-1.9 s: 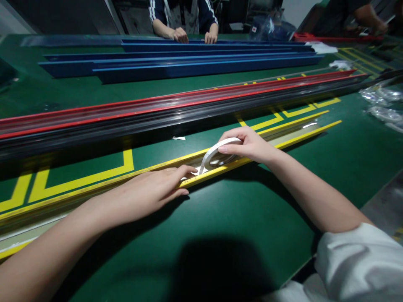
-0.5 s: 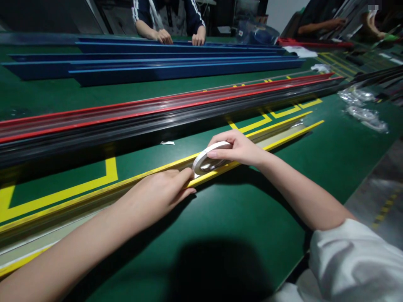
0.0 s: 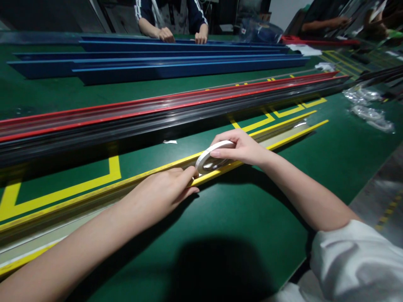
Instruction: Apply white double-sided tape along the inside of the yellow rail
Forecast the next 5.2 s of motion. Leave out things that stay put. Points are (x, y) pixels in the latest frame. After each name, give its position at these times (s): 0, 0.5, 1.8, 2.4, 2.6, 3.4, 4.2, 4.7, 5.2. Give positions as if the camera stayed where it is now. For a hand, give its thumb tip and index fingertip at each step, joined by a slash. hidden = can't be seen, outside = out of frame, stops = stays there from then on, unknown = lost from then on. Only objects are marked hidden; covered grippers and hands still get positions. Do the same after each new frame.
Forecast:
long yellow rail: (174, 175) (174, 175) (174, 175) (174, 175) (174, 175) (172, 178) (154, 189) (152, 188) (155, 186)
left hand: (197, 189)/(196, 182) (197, 188)/(197, 182) (197, 188)/(196, 177) (198, 189)/(196, 175) (198, 189)/(197, 176) (199, 189)/(198, 178) (168, 202)/(172, 189) (176, 201)/(167, 192) (179, 197)/(171, 194)
right hand: (213, 157)/(212, 156) (213, 157)/(211, 157) (217, 147)/(220, 159) (216, 149)/(217, 153) (215, 153)/(211, 148) (215, 149)/(203, 145) (216, 156)/(205, 151) (210, 155)/(206, 149) (212, 155)/(209, 148)

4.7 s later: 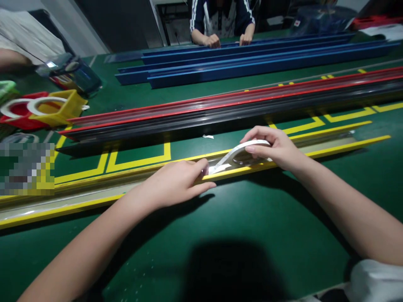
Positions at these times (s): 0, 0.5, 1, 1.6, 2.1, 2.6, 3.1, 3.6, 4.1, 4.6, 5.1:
white double-sided tape roll: (251, 154) (253, 154) (253, 154) (252, 153) (251, 154) (251, 154) (252, 156) (251, 154) (245, 148) (246, 144) (251, 142)
left hand: (212, 184)/(204, 176) (213, 183)/(207, 179) (213, 183)/(207, 180) (213, 183)/(209, 180) (213, 184)/(212, 178) (212, 183)/(212, 178) (212, 182)/(213, 177) (221, 181)/(214, 178) stops
right hand: (246, 151)/(243, 145) (249, 151)/(246, 145) (248, 150)/(246, 145) (248, 151)/(247, 144) (247, 152)/(246, 145) (248, 152)/(246, 145) (249, 150)/(245, 137) (249, 151)/(246, 145) (254, 137)/(248, 136) (258, 132)/(251, 128) (260, 129)/(255, 128)

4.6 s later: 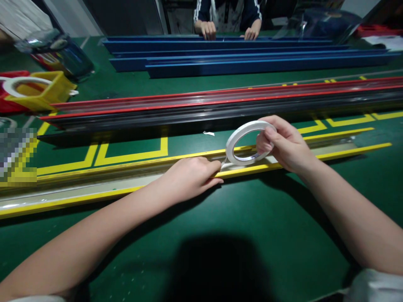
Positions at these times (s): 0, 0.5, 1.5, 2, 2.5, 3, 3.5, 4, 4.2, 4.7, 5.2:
white double-sided tape roll: (251, 143) (256, 141) (256, 144) (256, 146) (256, 146) (255, 146) (254, 146) (240, 153) (244, 152) stops
long yellow rail: (197, 168) (197, 167) (197, 167) (197, 167) (196, 167) (194, 168) (194, 169) (180, 171) (179, 171) (182, 169) (183, 170)
left hand: (222, 180)/(213, 177) (221, 180)/(214, 175) (223, 182)/(220, 176) (222, 183)/(222, 176) (222, 186)/(222, 176) (222, 179)/(223, 175) (225, 182)/(222, 179) (198, 187)/(193, 183) (203, 185)/(200, 177) (207, 183)/(203, 176) (206, 183)/(201, 177)
right hand: (266, 130)/(257, 126) (268, 128)/(262, 127) (266, 132)/(259, 131) (263, 133)/(256, 132) (263, 134)/(256, 133) (263, 133)/(255, 133) (262, 136)/(254, 134) (249, 142)/(239, 140) (249, 141)/(240, 140) (249, 143)/(241, 143) (248, 145)/(241, 144)

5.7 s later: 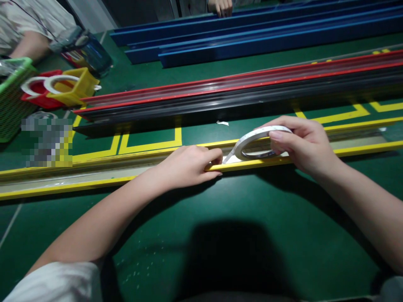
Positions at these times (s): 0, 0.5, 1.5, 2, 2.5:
left hand: (218, 173)/(217, 165) (213, 173)/(220, 165) (214, 177)/(223, 163) (214, 178)/(224, 164) (215, 180)/(226, 163)

